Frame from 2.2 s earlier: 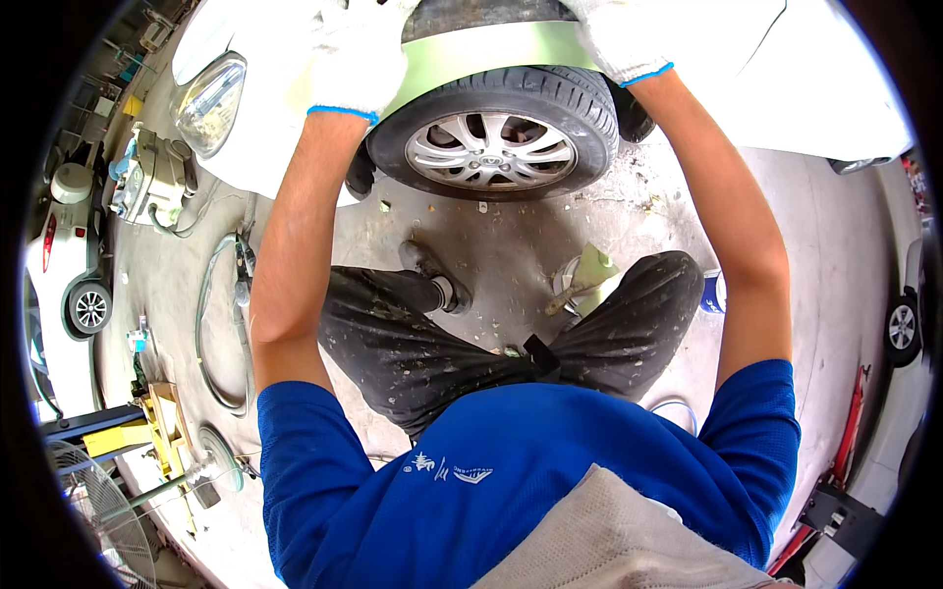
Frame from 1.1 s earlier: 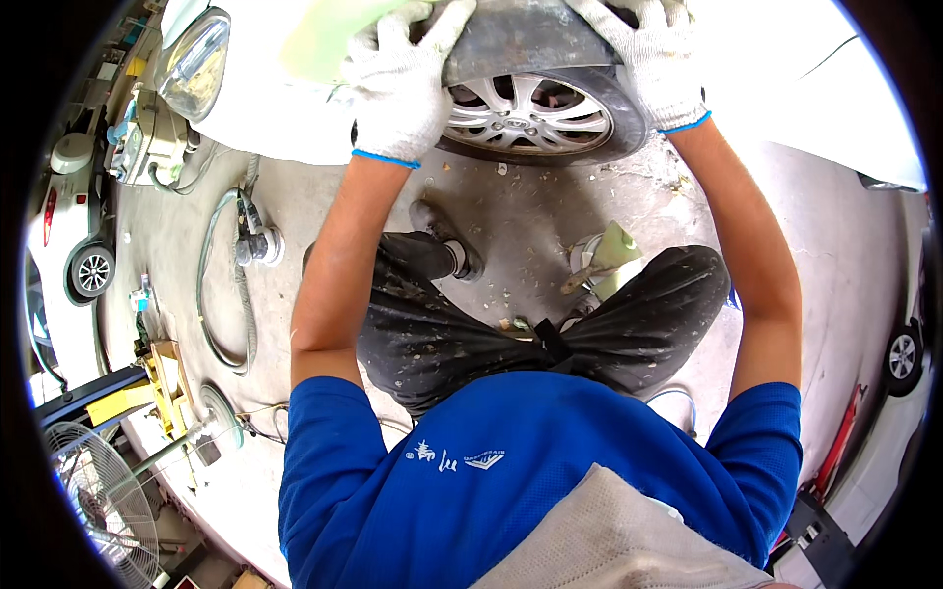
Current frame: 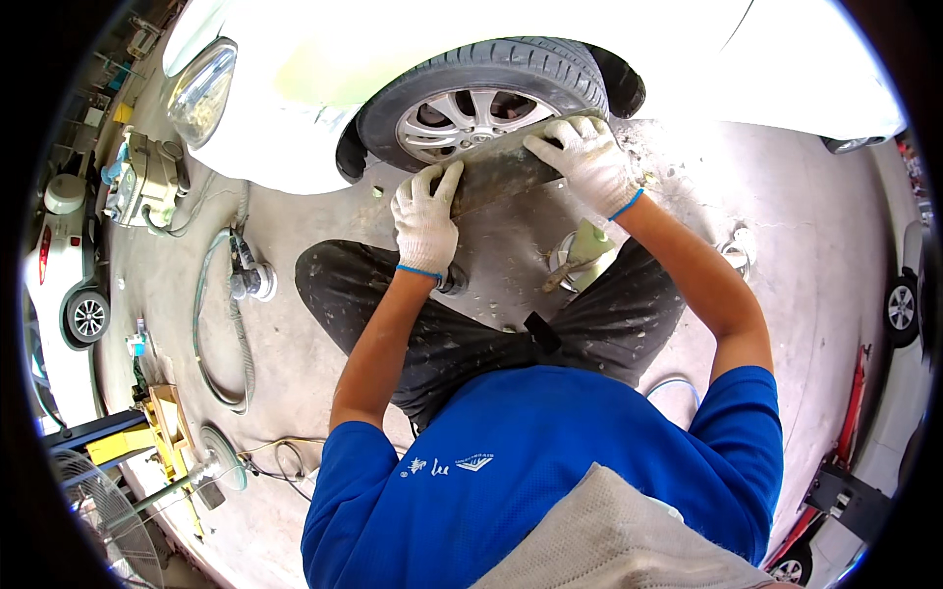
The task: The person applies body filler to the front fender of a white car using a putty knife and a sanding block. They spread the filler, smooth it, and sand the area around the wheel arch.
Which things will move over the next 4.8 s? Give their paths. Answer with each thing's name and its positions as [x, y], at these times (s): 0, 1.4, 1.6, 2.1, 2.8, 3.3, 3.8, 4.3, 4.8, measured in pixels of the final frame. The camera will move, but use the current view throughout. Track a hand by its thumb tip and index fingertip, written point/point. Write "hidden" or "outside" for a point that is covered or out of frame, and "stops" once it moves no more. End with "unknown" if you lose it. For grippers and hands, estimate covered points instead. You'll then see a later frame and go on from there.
long flexible metal filler spreader: [504, 165] [484, 212] [384, 222] [401, 196] [381, 215] [412, 197] [395, 217] [431, 207] [462, 207]
small filler-coated putty scraper: [594, 265] [594, 265] [594, 265] [594, 265] [594, 265] [594, 265] [593, 273] [645, 265] [645, 221]
left hand: [441, 207]/[459, 164] [484, 233]/[468, 236] [408, 225]/[407, 226] [430, 188]/[428, 183] [409, 208]/[402, 197] [433, 196]/[428, 174] [411, 210]/[395, 197] [449, 201]/[450, 191] [497, 212]/[488, 187]
right hand: [561, 158]/[532, 141] [506, 197]/[490, 188] [567, 151]/[549, 137] [579, 245]/[574, 236] [601, 241]/[594, 232] [630, 286]/[632, 277] [589, 277]/[593, 280] [644, 271]/[650, 264] [650, 227]/[645, 219]

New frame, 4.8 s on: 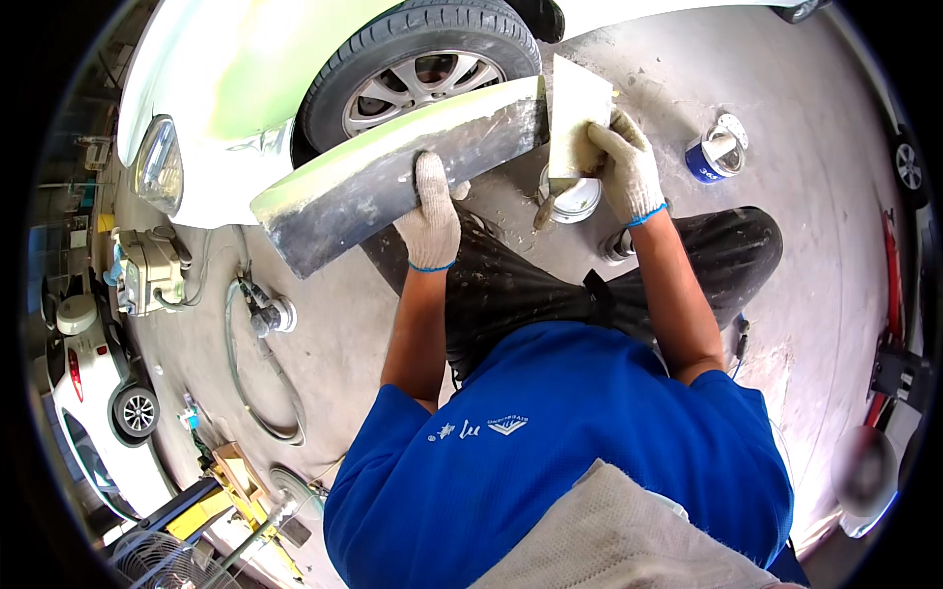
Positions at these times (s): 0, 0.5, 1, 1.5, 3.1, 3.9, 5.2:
long flexible metal filler spreader: [398, 168] [396, 165] [433, 130] [527, 182] [367, 227] [366, 226] [379, 211]
small filler-coated putty scraper: [579, 115] [530, 112] [480, 91] [590, 109] outside outside [576, 20]
left hand: [429, 159]/[417, 142] [448, 150]/[437, 135] [497, 154]/[484, 141] [567, 209]/[560, 204] [389, 223]/[374, 210] [387, 224]/[370, 213] [402, 202]/[396, 199]
right hand: [595, 122]/[587, 117] [550, 118]/[541, 114] [501, 101]/[492, 98] [611, 88]/[593, 68] outside outside [580, 46]/[578, 30]

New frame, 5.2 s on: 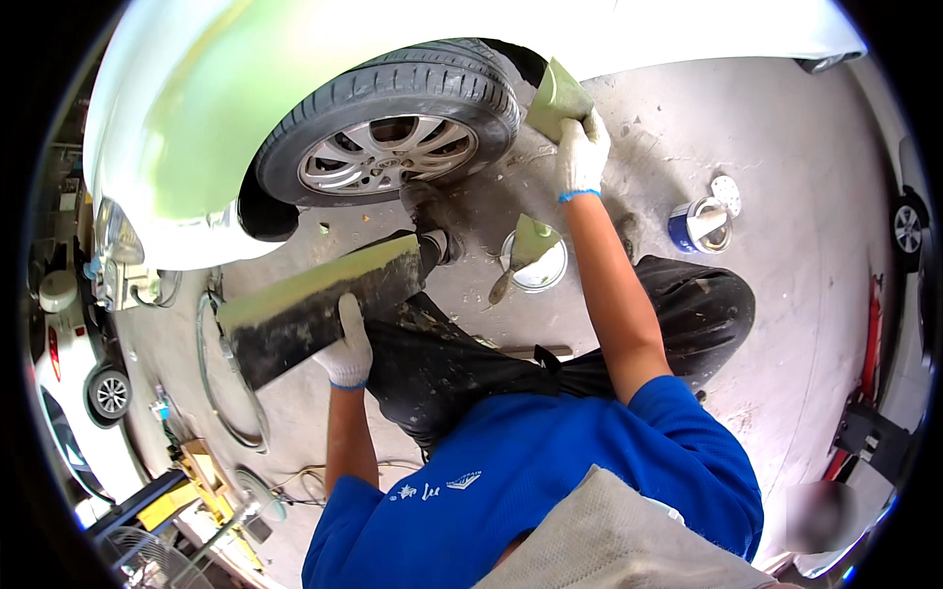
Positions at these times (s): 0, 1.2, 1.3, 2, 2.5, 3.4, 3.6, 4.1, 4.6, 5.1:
long flexible metal filler spreader: [324, 306] [378, 243] [378, 244] [302, 257] [345, 268] [426, 118] [473, 152] [522, 0] outside outside
small filler-coated putty scraper: [558, 102] [410, 213] [407, 213] [501, 309] [535, 246] [535, 259] stops
left hand: [346, 298]/[342, 292] [427, 274]/[424, 253] [425, 273]/[422, 252] [302, 277]/[291, 233] [331, 279]/[323, 257] [376, 236]/[367, 217] [416, 177]/[428, 153] outside outside outside
right hand: [566, 116]/[567, 95] [470, 238]/[447, 182] [470, 242]/[447, 185] [530, 267]/[495, 242] [557, 233]/[552, 218] [610, 151]/[621, 133] [594, 135]/[614, 88] [583, 53]/[572, 12] unknown

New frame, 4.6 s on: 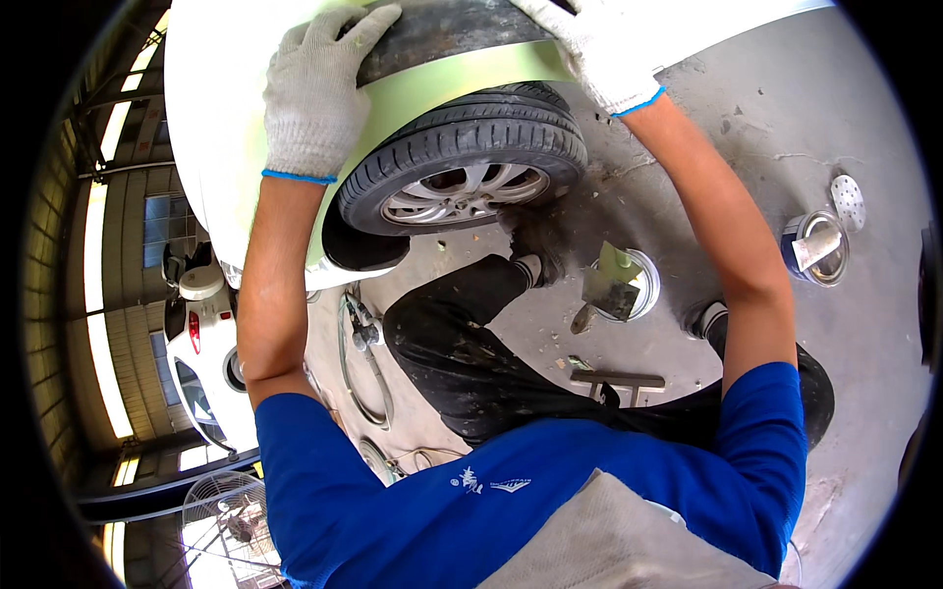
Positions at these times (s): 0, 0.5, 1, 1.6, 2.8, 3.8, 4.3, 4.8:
long flexible metal filler spreader: [446, 29] [435, 31] [425, 48] [467, 89] [497, 125] [447, 35] [455, 30] [434, 26]
left hand: [379, 69]/[394, 7] [361, 77]/[376, 17] [357, 63]/outside [369, 123]/[424, 66] [424, 160]/[458, 132] [328, 70]/[384, 10] [326, 64]/[393, 8] [305, 65]/outside

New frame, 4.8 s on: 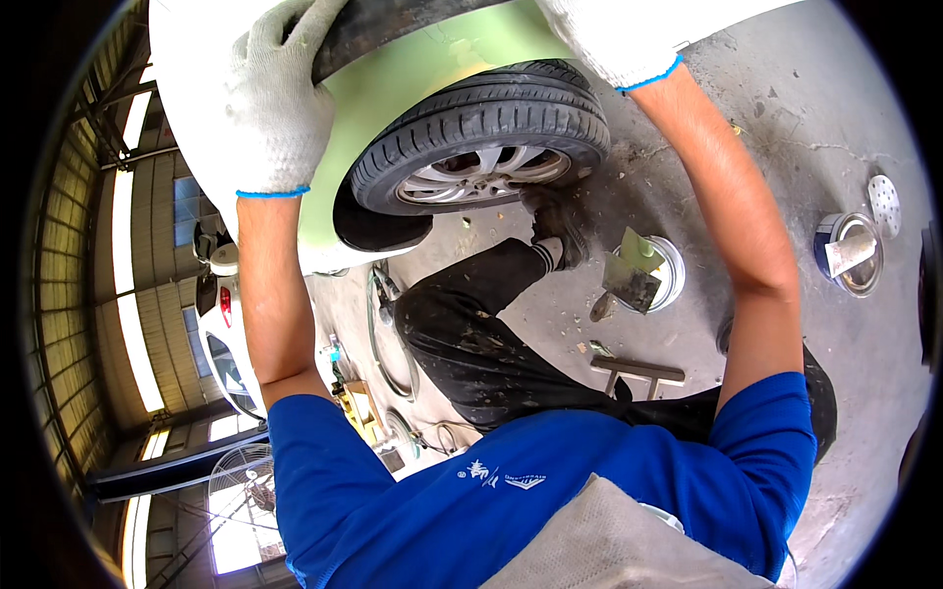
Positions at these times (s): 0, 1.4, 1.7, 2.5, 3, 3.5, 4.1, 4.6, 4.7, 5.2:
long flexible metal filler spreader: [413, 15] [421, 93] [455, 132] [451, 22] [465, 53] [501, 109] [454, 23] [465, 60] [464, 79] [467, 34]
left hand: [283, 73]/outside [335, 157]/[376, 115] [371, 179]/[411, 148] [335, 61]/outside [368, 92]/[412, 24] [439, 153]/[463, 114] [333, 55]/outside [372, 99]/[415, 36] [378, 119]/[422, 65] [349, 72]/[411, 7]

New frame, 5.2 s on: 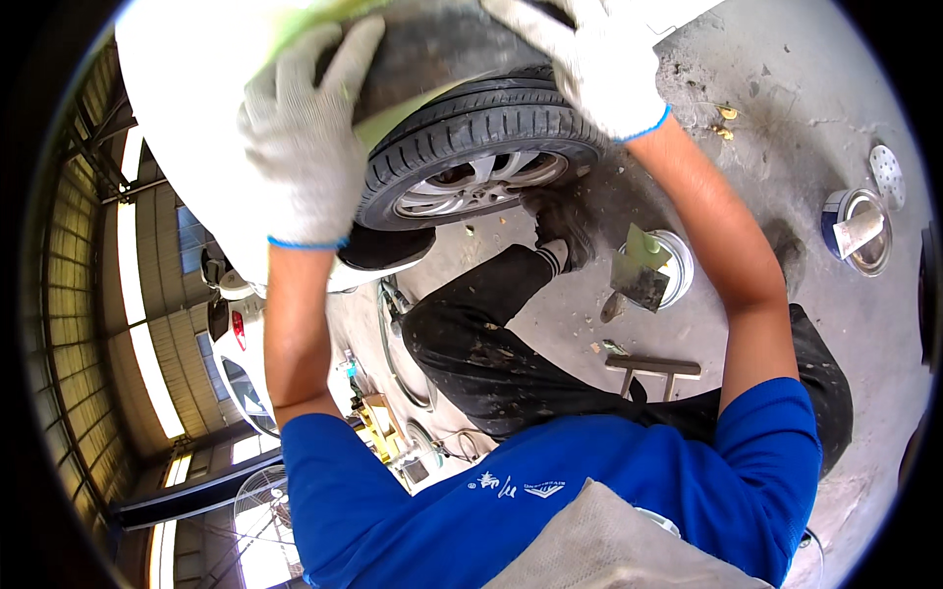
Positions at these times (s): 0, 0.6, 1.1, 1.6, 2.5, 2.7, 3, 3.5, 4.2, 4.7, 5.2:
long flexible metal filler spreader: [442, 44] [417, 14] [411, 23] [452, 89] [472, 110] [486, 124] [469, 102] [403, 61] [473, 114] [439, 30] [409, 58]
left hand: [327, 98]/[379, 24] [306, 42]/outside [306, 65]/outside [372, 149]/[412, 85] [420, 149]/[452, 125] [448, 176]/[472, 153] [384, 149]/[426, 104] [320, 76]/[379, 5] [420, 169]/[446, 132] [310, 80]/[374, 2] [320, 79]/[380, 3]
right hand: [547, 33]/[492, 11] [533, 2]/outside [530, 7]/outside [529, 76]/[487, 67] [547, 106]/[500, 105] [558, 127]/[514, 121] [564, 84]/[512, 68] [539, 13]/outside [540, 109]/[500, 99] [539, 26]/[484, 5] [543, 19]/outside

